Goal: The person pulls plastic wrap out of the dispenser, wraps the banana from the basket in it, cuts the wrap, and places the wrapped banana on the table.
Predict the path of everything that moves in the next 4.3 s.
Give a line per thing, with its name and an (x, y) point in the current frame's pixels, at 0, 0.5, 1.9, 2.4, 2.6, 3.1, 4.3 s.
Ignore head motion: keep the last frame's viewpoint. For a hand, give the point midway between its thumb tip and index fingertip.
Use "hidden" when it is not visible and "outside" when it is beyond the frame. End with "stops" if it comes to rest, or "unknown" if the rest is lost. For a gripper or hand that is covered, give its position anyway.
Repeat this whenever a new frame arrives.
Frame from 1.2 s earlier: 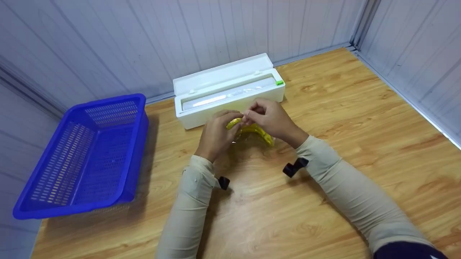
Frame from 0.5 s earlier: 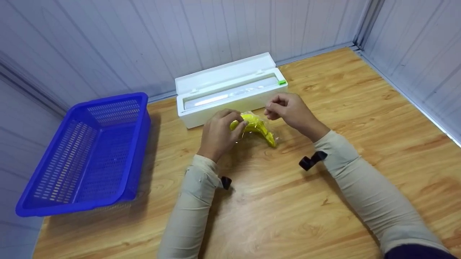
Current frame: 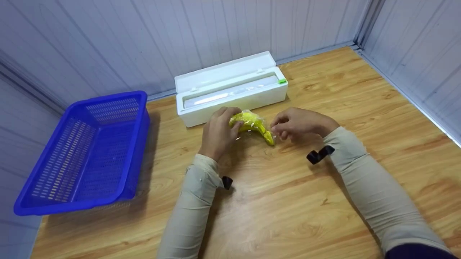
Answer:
clear plastic wrap sheet: (254, 123) (253, 122) (252, 123) (251, 125) (250, 123) (249, 123) (245, 126)
left hand: (240, 115) (240, 116) (239, 116) (239, 116) (239, 116) (238, 115) (208, 110)
right hand: (271, 128) (271, 130) (259, 119) (258, 126) (259, 130) (260, 126) (258, 121)

